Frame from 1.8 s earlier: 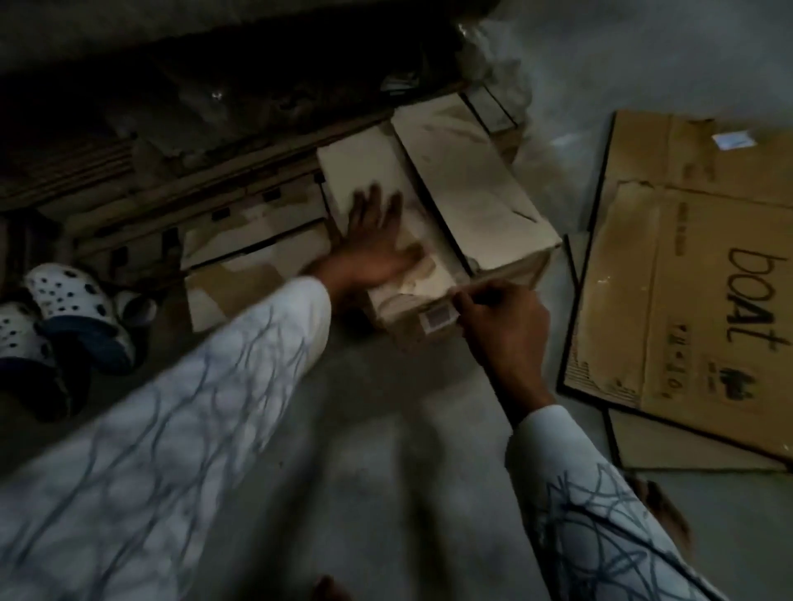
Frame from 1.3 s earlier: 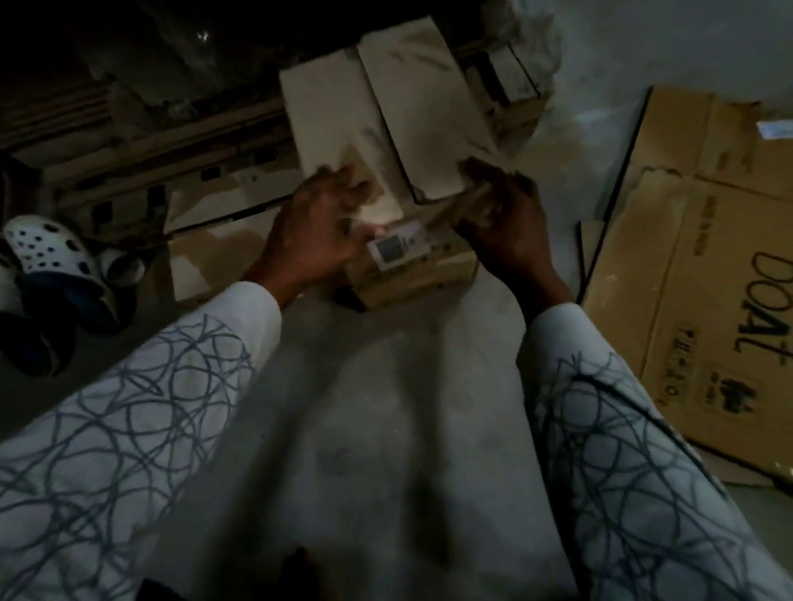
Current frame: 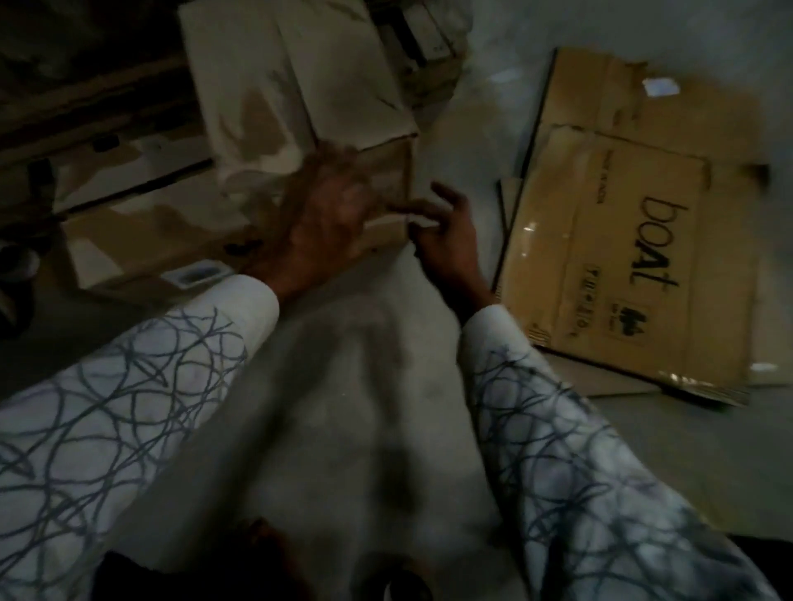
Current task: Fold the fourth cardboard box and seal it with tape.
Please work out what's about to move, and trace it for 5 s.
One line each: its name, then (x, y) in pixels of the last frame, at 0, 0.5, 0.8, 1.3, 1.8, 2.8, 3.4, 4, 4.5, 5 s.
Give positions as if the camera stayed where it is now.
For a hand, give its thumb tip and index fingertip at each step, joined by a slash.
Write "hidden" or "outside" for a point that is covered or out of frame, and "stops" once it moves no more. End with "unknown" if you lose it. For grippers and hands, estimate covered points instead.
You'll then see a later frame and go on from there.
large brown boAt cardboard box: (638, 229) (632, 253) (687, 268) outside outside outside outside outside hidden outside
left hand: (368, 213)/(370, 200) (527, 309)/(496, 319) (567, 299)/(568, 296) outside outside outside outside outside outside outside
right hand: (413, 233)/(400, 200) (534, 378)/(531, 362) (591, 361)/(630, 373) outside outside outside outside outside outside outside

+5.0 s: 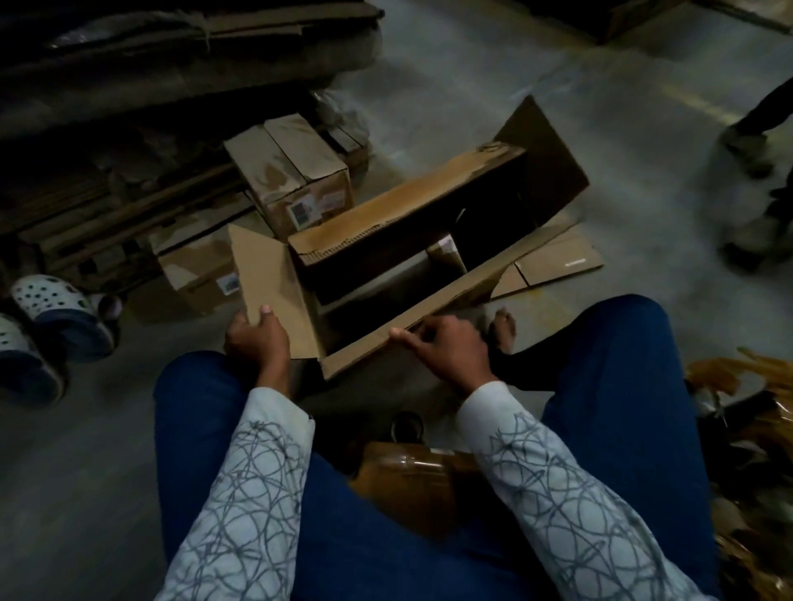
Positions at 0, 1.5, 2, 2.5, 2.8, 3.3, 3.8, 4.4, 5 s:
large brown boAt cardboard box: (403, 260) (400, 273) (404, 268) (401, 268) (396, 265) (401, 273) (394, 273) (385, 258) (369, 259)
left hand: (264, 305)/(260, 312) (243, 313)/(253, 322) (308, 321)/(313, 330) (352, 323)/(349, 329) (373, 323)/(359, 303) (415, 342)/(393, 312) (399, 342)/(362, 304) (396, 344)/(359, 295) (258, 299)/(201, 319)
right hand: (395, 330)/(416, 341) (492, 259)/(528, 232) (480, 285)/(506, 227) (459, 272)/(476, 245) (458, 241)/(474, 239) (473, 307)/(484, 300) (447, 287)/(450, 264) (407, 219)/(407, 167) (430, 257)/(422, 220)

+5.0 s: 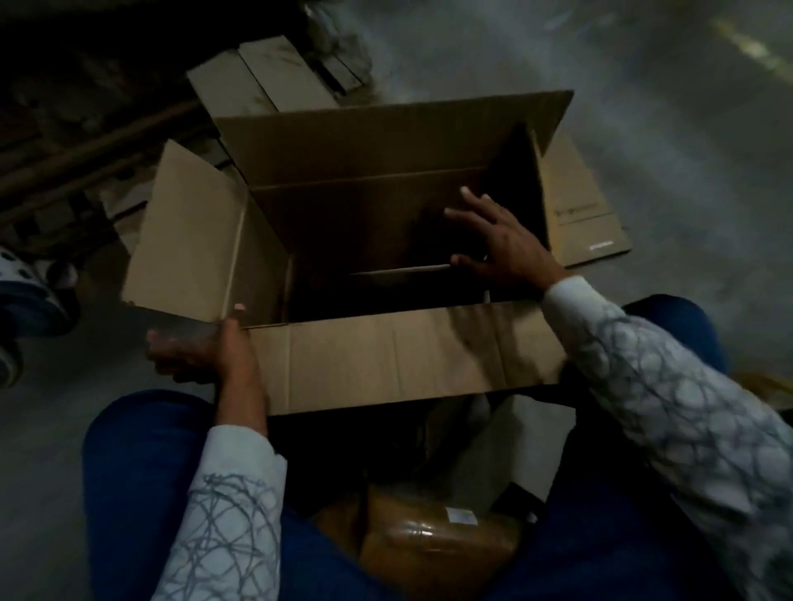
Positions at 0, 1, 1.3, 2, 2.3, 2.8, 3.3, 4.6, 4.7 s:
large brown boAt cardboard box: (378, 260) (403, 267) (407, 264) (402, 262) (404, 255) (403, 254) (406, 266) stops
roll of brown packing tape: (410, 442) (410, 442) (410, 442) (410, 442) (410, 442) (410, 442) (410, 442) (442, 412) (448, 403)
cutter blade with blue grip: (429, 455) (429, 455) (429, 455) (429, 455) (429, 455) (429, 455) hidden (460, 422) (465, 412)
left hand: (235, 306)/(162, 330) (173, 322)/(188, 321) (356, 325)/(341, 280) (391, 332)/(367, 306) (460, 237)/(442, 170) (456, 274)/(436, 236) (412, 399)/(402, 383) (449, 409)/(465, 411) (444, 424)/(471, 398)
right hand: (455, 262)/(448, 211) (556, 326)/(560, 279) (505, 344)/(537, 267) (476, 364)/(481, 301) (487, 355)/(485, 303) (475, 347)/(475, 296) (466, 369)/(474, 317) (491, 383)/(481, 374) (507, 373)/(493, 359)

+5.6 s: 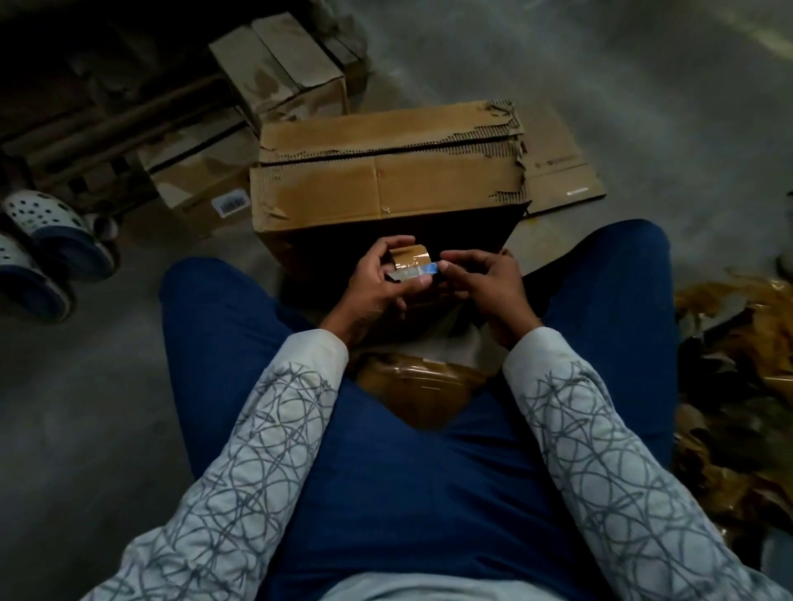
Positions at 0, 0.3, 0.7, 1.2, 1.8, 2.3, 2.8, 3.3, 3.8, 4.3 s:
roll of brown packing tape: (410, 264) (416, 254) (417, 254) (420, 252) (414, 245) (408, 249) (418, 254) (424, 271) (388, 264) (391, 253)
cutter blade with blue grip: (415, 270) (418, 265) (417, 265) (420, 266) (411, 259) (408, 262) (423, 259) (451, 243) (444, 275) (450, 193)
left hand: (426, 283)/(412, 245) (416, 283)/(397, 246) (415, 284)/(398, 245) (418, 283)/(401, 241) (415, 266)/(397, 243) (411, 277)/(392, 245) (416, 282)/(401, 248) (419, 295)/(410, 258) (389, 270)/(378, 252) (385, 257)/(379, 240)
right hand: (443, 266)/(443, 256) (446, 259)/(445, 252) (450, 262)/(445, 255) (451, 263)/(446, 258) (441, 259)/(439, 253) (437, 273)/(432, 253) (445, 262)/(440, 258) (474, 237)/(465, 242) (463, 279)/(457, 281) (453, 234)/(450, 253)

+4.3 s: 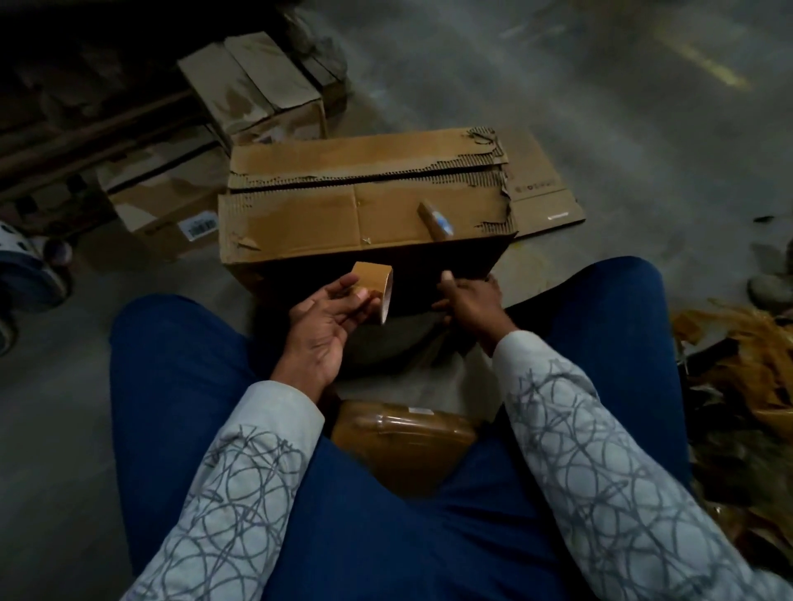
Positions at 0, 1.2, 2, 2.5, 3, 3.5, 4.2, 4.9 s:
large brown boAt cardboard box: (365, 211) (365, 211) (365, 211) (365, 211) (365, 211) (365, 211) (365, 211) (375, 194)
roll of brown packing tape: (372, 290) (368, 310) (386, 324) (381, 318) (376, 313) (377, 310) (365, 292) (340, 216)
left hand: (365, 298)/(358, 279) (360, 307)/(348, 280) (380, 298)/(377, 293) (378, 297)/(370, 292) (358, 283)/(351, 273) (371, 293)/(356, 281) (333, 268)/(326, 272) (338, 192)/(335, 194)
right hand: (438, 270)/(435, 289) (371, 318)/(366, 297) (389, 286)/(383, 293) (384, 293)/(388, 272) (374, 301)/(379, 274) (359, 331)/(379, 279) (347, 309)/(366, 254) (359, 197)/(361, 164)

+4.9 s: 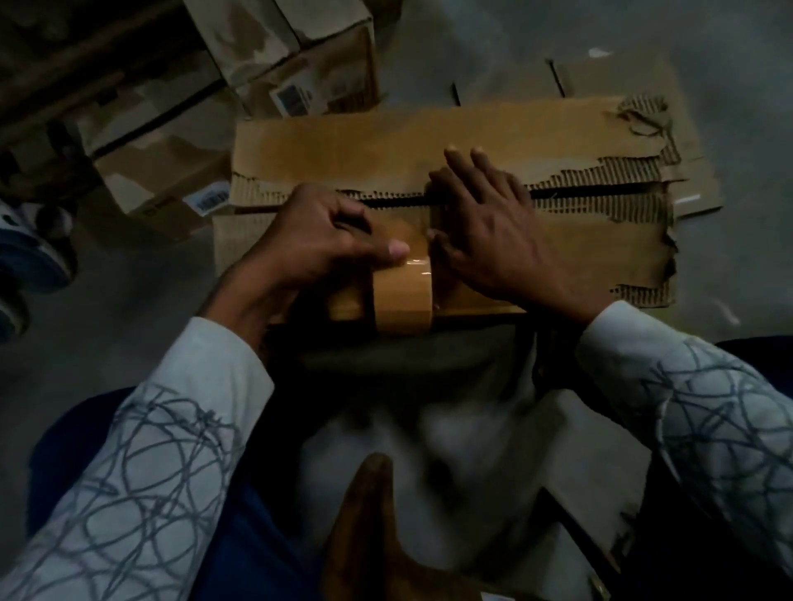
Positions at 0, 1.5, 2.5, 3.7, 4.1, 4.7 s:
large brown boAt cardboard box: (452, 217) (407, 212) stops
roll of brown packing tape: (401, 288) (348, 251) (347, 225) (311, 185) (264, 189) (253, 178)
left hand: (401, 251)/(394, 242) (326, 209)/(315, 205) (299, 205)/(290, 211) (256, 188)/(249, 188) (211, 192)/(200, 185) (213, 196)/(204, 193)
right hand: (429, 231)/(436, 170) (348, 229)/(343, 200) (346, 257)/(340, 178) (329, 213)/(319, 143) (296, 215)/(258, 135) (275, 209)/(223, 141)

